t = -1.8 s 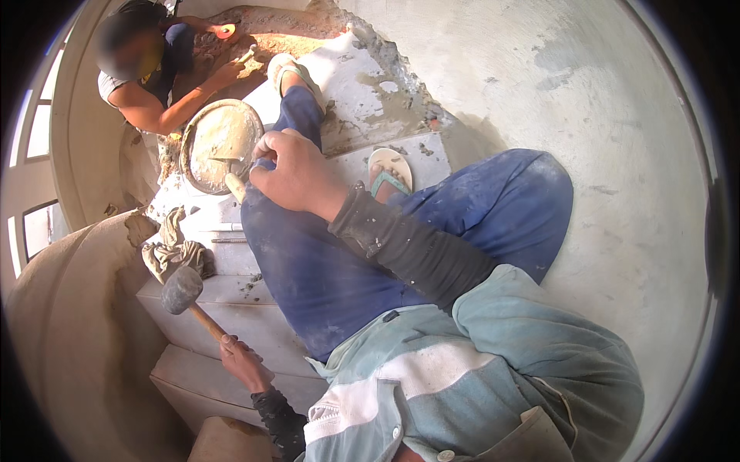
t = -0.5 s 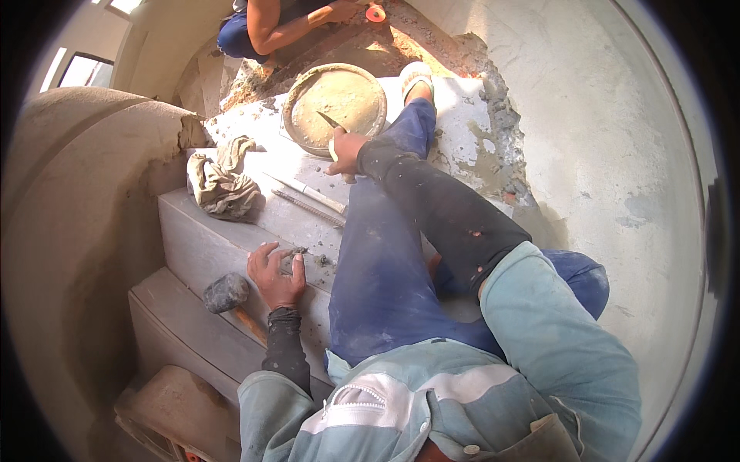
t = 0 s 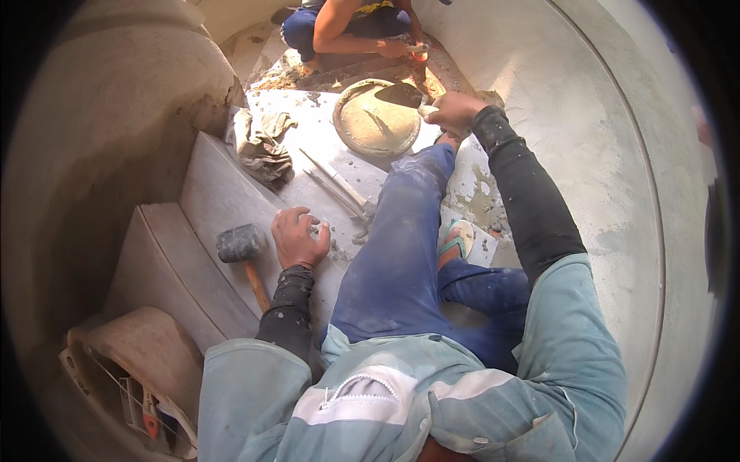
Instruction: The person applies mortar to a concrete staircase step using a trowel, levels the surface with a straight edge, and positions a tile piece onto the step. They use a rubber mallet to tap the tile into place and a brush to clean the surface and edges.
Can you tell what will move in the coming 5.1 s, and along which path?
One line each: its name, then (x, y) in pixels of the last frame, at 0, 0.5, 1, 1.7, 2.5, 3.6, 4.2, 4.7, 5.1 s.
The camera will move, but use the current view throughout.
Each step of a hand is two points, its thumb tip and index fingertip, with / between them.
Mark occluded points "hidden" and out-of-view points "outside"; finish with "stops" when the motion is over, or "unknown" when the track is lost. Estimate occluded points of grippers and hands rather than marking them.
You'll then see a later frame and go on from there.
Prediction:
pointed trowel with wooden handle: (416, 103) (463, 137) (445, 132) (412, 128) (398, 132) stops
claw hammer and chisel bundle: (339, 188) (339, 188) (339, 188) (339, 188) (329, 182) (377, 124) (368, 84) (293, 141) (216, 173)
left hand: (323, 225)/(316, 225) (319, 224)/(314, 224) (328, 177)/(308, 173) (334, 185)/(300, 167) (336, 178)/(304, 164) (360, 148)/(373, 179) (367, 95)/(391, 104) (304, 149)/(302, 156) (228, 174)/(213, 185)
right hand: (424, 119)/(443, 125) (470, 153)/(482, 163) (451, 152)/(459, 149) (420, 155)/(425, 154) (357, 209)/(359, 202) (391, 175)/(401, 150) (392, 141)/(404, 123) (328, 254)/(321, 188) (392, 206)/(395, 172)

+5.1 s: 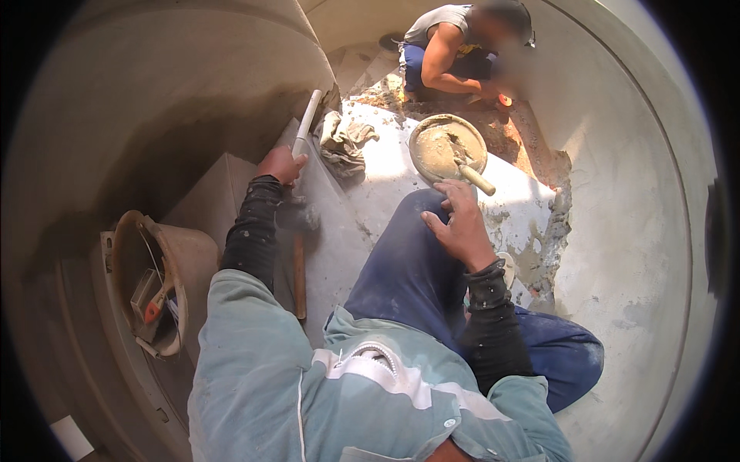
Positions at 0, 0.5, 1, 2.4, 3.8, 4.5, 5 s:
pointed trowel with wooden handle: (460, 165) (460, 165) (460, 165) (457, 158) (426, 110) (332, 115) (335, 117)
claw hammer and chisel bundle: (297, 152) (289, 158) (280, 159) (290, 158) stops
left hand: (307, 157)/(292, 164) (293, 165)/(286, 170) (284, 172)/(271, 169) (342, 175)/(310, 159) (348, 180)/(313, 156) stops
right hand: (428, 216)/(438, 188) (454, 205)/(465, 182) (473, 204)/(484, 187) (461, 179)/(467, 173) (433, 137)/(435, 141) (335, 118)/(333, 128) (323, 124)/(322, 131)

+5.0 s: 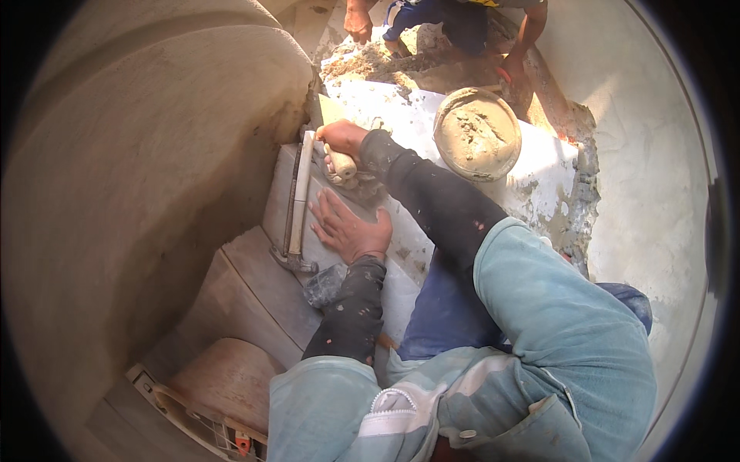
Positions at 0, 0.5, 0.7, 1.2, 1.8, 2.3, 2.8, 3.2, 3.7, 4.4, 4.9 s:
pointed trowel with wooden handle: (332, 126) (341, 136) (360, 125) (359, 104) (405, 144) (349, 99) (310, 71) (339, 78) (344, 48) (484, 146) (483, 129)
crumpled grey-beige rag: (360, 176) (360, 176) (347, 166) (345, 160) (397, 199) (402, 196) stops
right hand: (317, 136)/(317, 143) (342, 146)/(342, 156) (338, 155)/(340, 154) (342, 148)/(355, 140) (417, 188)/(425, 167) (374, 104)/(377, 104) (334, 59)/(341, 57) (355, 72)/(360, 72) (381, 47)/(381, 43) (494, 156)/(497, 166) (490, 153)/(492, 158)

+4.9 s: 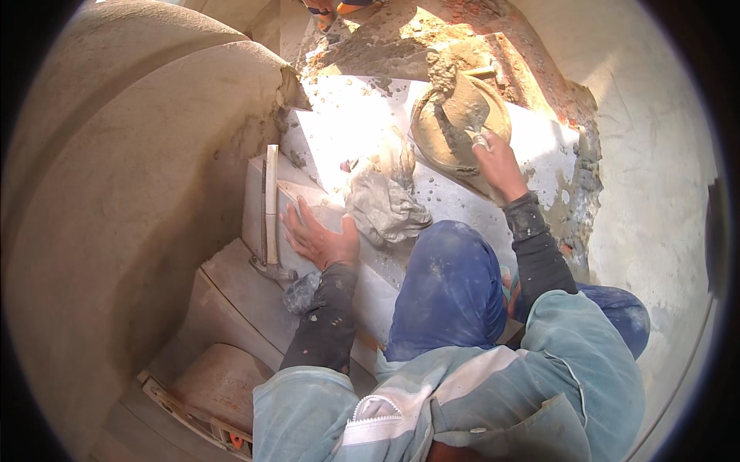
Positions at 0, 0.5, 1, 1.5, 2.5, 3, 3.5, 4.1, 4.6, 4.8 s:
pointed trowel with wooden handle: (468, 119) (331, 79) (495, 114) (485, 153) (327, 69) (340, 72) (307, 84) (328, 80) (336, 67) (321, 75)
left hand: (345, 220)/(297, 198) (342, 223)/(293, 204) (346, 219)/(296, 198) (347, 217)/(298, 196) (347, 220)/(298, 199) (366, 218)/(317, 191) unknown
right hand: (476, 145)/(480, 149) (342, 113)/(347, 115) (516, 133)/(520, 132) (490, 169)/(494, 178) (316, 85)/(318, 89) (339, 89)/(340, 87) (319, 100)/(321, 97) (320, 97)/(327, 83) (343, 75)/(347, 77) (336, 85)/(336, 90)

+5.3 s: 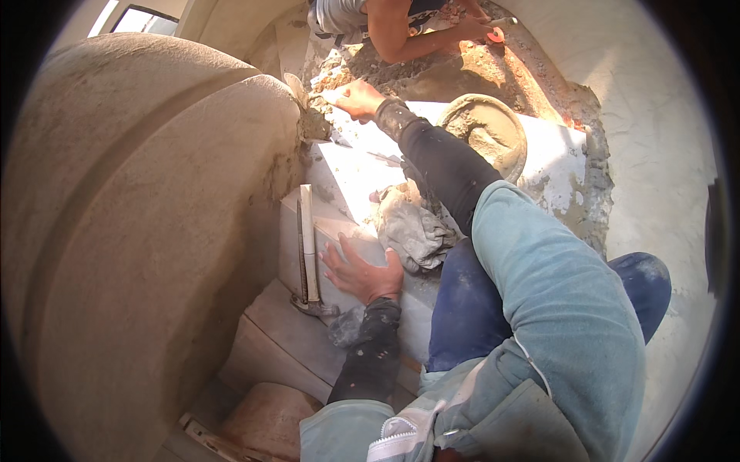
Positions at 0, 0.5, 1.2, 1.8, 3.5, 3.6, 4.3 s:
pointed trowel with wooden handle: (310, 96) (320, 127) (350, 114) (330, 78) (311, 106) (306, 106) (330, 96)
right hand: (338, 100)/(346, 111) (328, 129)/(336, 132) (380, 117)/(389, 112) (347, 104)/(346, 88) (322, 97)/(320, 90) (328, 93)/(324, 85) (348, 76)/(352, 77)

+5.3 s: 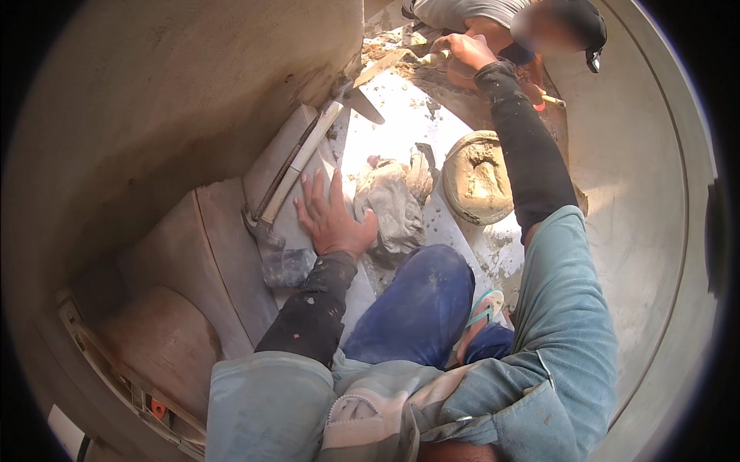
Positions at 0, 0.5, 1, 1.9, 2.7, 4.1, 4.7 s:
pointed trowel with wooden handle: (399, 58) (391, 28) (382, 38) (399, 54) (410, 45) (391, 110) (492, 182)
right hand: (438, 61)/(434, 50) (436, 30)/(434, 25) (411, 36)/(414, 32) (425, 59)/(424, 50) (446, 55)/(450, 46) (428, 115)/(431, 113) (497, 220)/(509, 211)

